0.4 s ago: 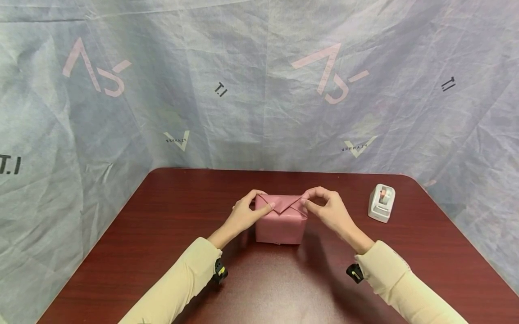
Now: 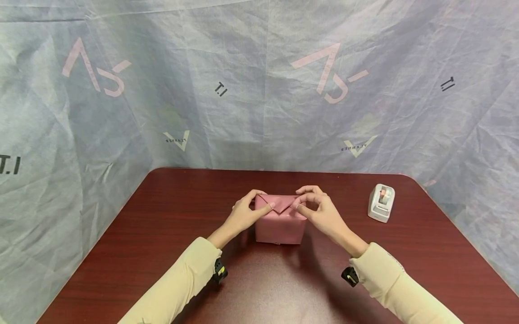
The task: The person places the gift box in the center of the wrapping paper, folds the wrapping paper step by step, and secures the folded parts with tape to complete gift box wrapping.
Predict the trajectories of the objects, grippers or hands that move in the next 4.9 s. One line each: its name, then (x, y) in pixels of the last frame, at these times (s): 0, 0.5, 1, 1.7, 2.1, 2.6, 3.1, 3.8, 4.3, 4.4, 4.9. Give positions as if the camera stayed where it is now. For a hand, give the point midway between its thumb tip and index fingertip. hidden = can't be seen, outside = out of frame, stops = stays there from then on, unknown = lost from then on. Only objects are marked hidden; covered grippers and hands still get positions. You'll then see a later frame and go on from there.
small piece of clear tape: (293, 209) (285, 212) (284, 211) (280, 212) (280, 213) (280, 214) (280, 214) hidden hidden hidden hidden
right hand: (294, 208) (286, 211) (285, 211) (282, 211) (283, 214) (283, 215) (281, 213) (282, 212) (299, 199) (299, 202) (295, 208)

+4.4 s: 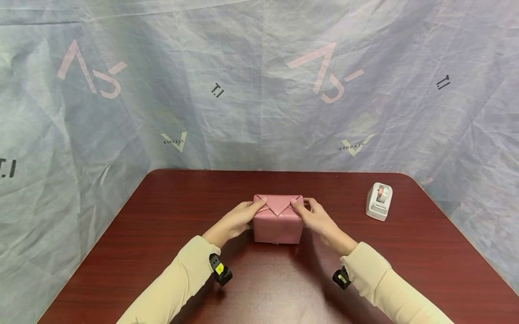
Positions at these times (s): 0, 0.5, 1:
right hand: (296, 202) (293, 208) (295, 213)

